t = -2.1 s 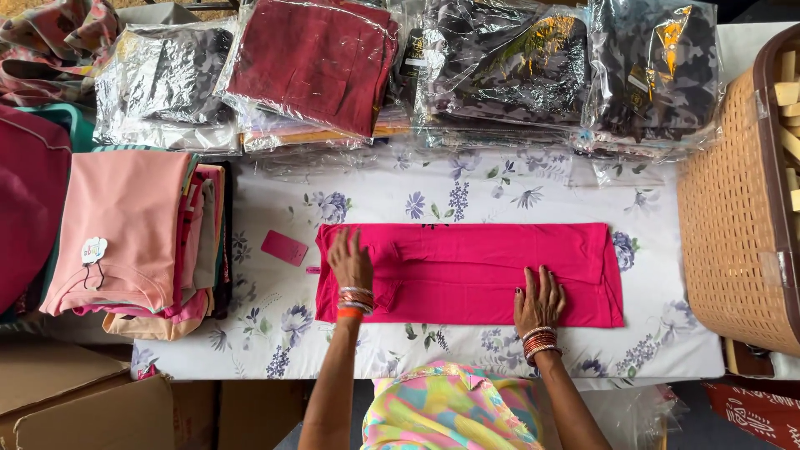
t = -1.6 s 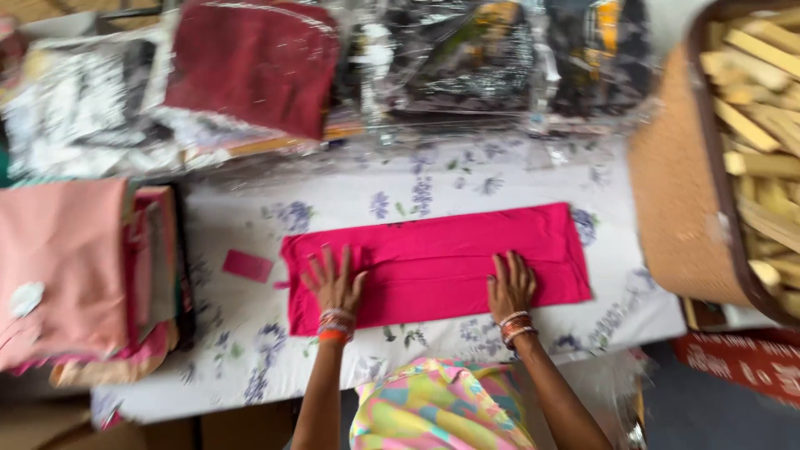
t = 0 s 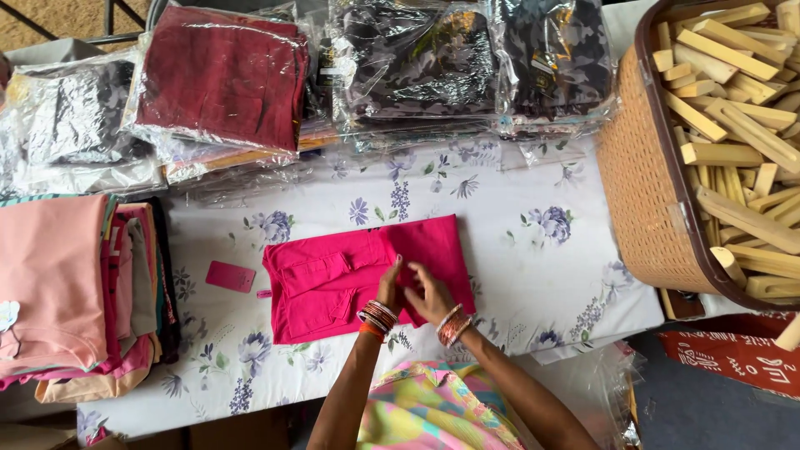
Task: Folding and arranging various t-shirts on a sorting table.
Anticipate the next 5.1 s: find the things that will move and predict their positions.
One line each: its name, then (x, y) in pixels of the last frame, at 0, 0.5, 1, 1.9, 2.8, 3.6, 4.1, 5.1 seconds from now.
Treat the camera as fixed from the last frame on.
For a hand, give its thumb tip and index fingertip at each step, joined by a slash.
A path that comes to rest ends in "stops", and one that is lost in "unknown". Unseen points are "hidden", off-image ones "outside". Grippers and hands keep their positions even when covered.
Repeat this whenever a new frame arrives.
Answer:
bright pink printed t-shirt: (369, 278) (376, 278) (363, 277) (355, 278) (391, 283) (392, 288) stops
left hand: (393, 258)/(409, 257) (420, 270)/(407, 257) (350, 263)/(351, 247) (305, 303)/(274, 274) (328, 327)/(307, 297) (332, 261)/(315, 255) (324, 261)/(309, 247) (359, 286)/(368, 248)
right hand: (407, 288)/(415, 261) (407, 346)/(400, 334) (391, 306)/(398, 281) (382, 318)/(390, 296) (417, 321)/(423, 306) (436, 297)/(432, 291) (399, 286)/(403, 254) (407, 257)/(420, 228)

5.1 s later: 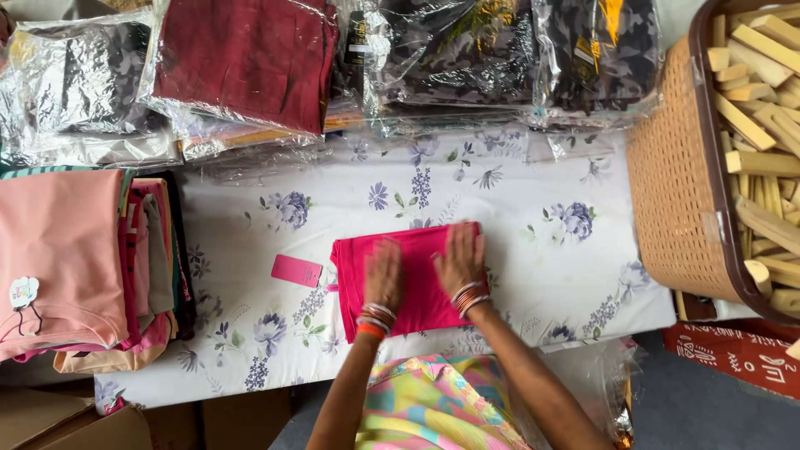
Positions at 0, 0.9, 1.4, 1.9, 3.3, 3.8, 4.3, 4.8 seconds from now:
bright pink printed t-shirt: (412, 280) (417, 272) (427, 265) (380, 301) (411, 260) (424, 274) stops
left hand: (384, 280)/(395, 242) (392, 299)/(409, 310) (401, 280)/(425, 291) unknown
right hand: (437, 254)/(452, 224) (488, 267)/(500, 266) (468, 244)/(471, 245) (379, 373)/(374, 363) (470, 286)/(487, 277) (491, 299)/(506, 284) (429, 296)/(431, 262) (438, 270)/(449, 240)

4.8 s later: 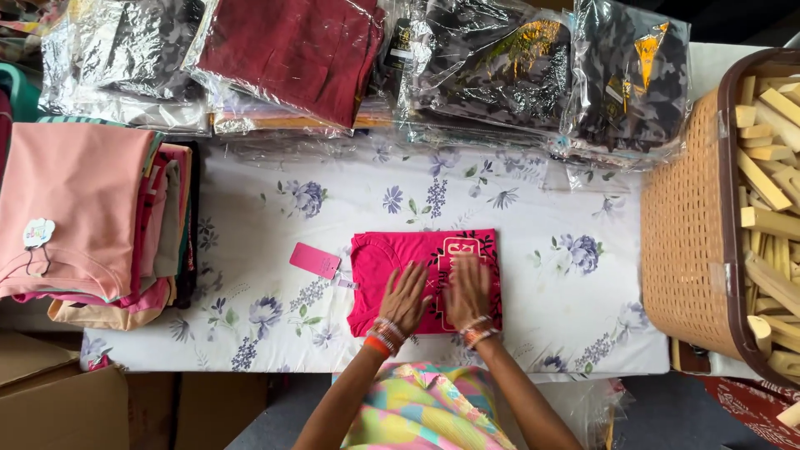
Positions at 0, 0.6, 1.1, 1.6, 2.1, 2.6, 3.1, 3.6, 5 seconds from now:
pink hang tag: (315, 260) (315, 260) (315, 260) (315, 260) (315, 260) (312, 258) (319, 264) hidden outside
left hand: (428, 298)/(422, 270) (393, 249)/(376, 222) (430, 313)/(432, 282) (375, 329)/(363, 301) (422, 352)/(423, 346) (321, 262)/(282, 252) (329, 268)/(288, 260) (387, 268)/(385, 267) (416, 290)/(439, 287)
right hand: (446, 283)/(461, 255) (475, 241)/(494, 214) (446, 286)/(461, 257) (483, 305)/(506, 280) (479, 277)/(494, 275) (478, 281)/(490, 279) (484, 282)/(495, 281) (486, 283)/(497, 282) (481, 282)/(482, 268)

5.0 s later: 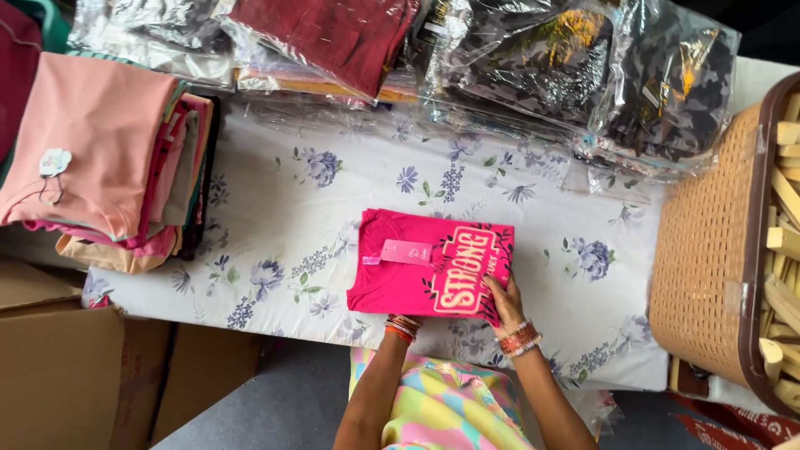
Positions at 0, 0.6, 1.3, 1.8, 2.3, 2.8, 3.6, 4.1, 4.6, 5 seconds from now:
bright pink printed t-shirt: (431, 266) (415, 288) (140, 207) (80, 188) (63, 197) stops
black long-sleeved shirt: hidden hidden outside outside outside outside outside outside outside (248, 337)
left hand: (421, 278)/(444, 278) (343, 253)/(380, 248) (134, 255)/(150, 237) (114, 256)/(110, 241) (134, 277)/(132, 270) (2, 373)/outside outside outside outside (297, 358)/(326, 281)
right hand: (487, 277)/(490, 263) (481, 302)/(487, 280) (248, 140)/(245, 125) (158, 92)/(143, 78) (253, 187)/(240, 155) (324, 255)/(317, 232) (322, 257)/(312, 234) (328, 253)/(316, 227) (287, 277)/(282, 235) (356, 241)/(370, 213)

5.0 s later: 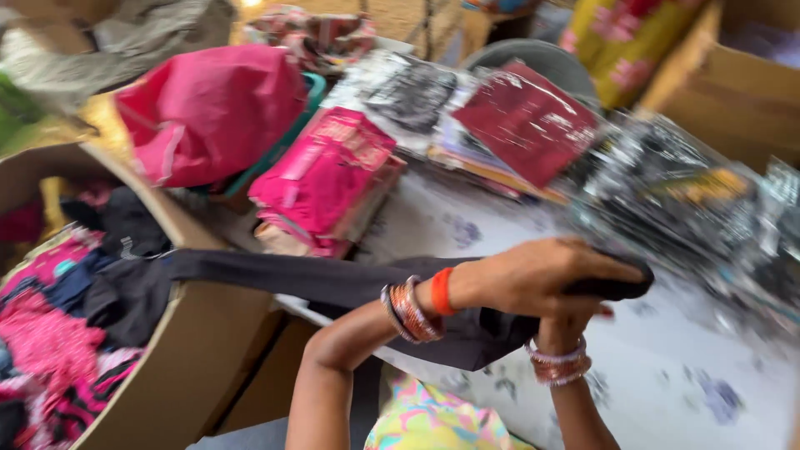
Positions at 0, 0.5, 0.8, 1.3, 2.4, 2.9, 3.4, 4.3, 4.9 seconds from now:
black long-sleeved shirt: (462, 312) (629, 375) (652, 415) (677, 434) outside (547, 323) (527, 296) (537, 302) (520, 342)
left hand: (603, 314)/(633, 271) (592, 406)/(594, 336) (597, 397)/(607, 349) (606, 322)/(606, 312) outside (426, 338)/(430, 352) (438, 387)/(426, 338) (441, 345)/(433, 309) (403, 376)/(413, 358)
right hand: (546, 281)/(571, 263) (705, 369)/(710, 359) (782, 447)/(776, 427) outside outside (570, 264)/(581, 232) (558, 393)/(575, 368) (595, 427)/(596, 421) outside

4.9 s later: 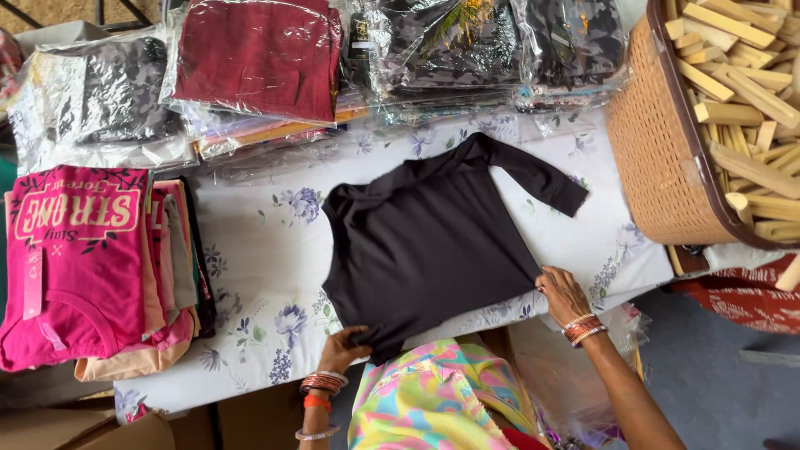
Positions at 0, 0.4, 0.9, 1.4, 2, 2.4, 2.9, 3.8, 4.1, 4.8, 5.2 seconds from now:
black long-sleeved shirt: (425, 256) (434, 257) (432, 272) (435, 261) (427, 252) (435, 251) (435, 243) (423, 243) (422, 234) (424, 233) (423, 240)
left hand: (368, 349)/(366, 328) (365, 341)/(363, 323) (347, 231)/(340, 213) (351, 219)/(341, 198) (338, 215)/(331, 218) (349, 201)/(313, 191) (338, 176)/(323, 171) (317, 199)/(309, 189) (311, 197)/(298, 187) (335, 298)/(324, 307) (335, 298)/(315, 307)
right hand: (545, 287)/(540, 283) (548, 306)/(533, 294) (532, 210)/(529, 194) (501, 164)/(503, 155) (396, 146)/(386, 123) (472, 198)/(471, 173) (472, 151)/(473, 150) (469, 155)/(481, 144) (472, 152)/(486, 136) (518, 282)/(533, 258) (519, 298)/(538, 292)

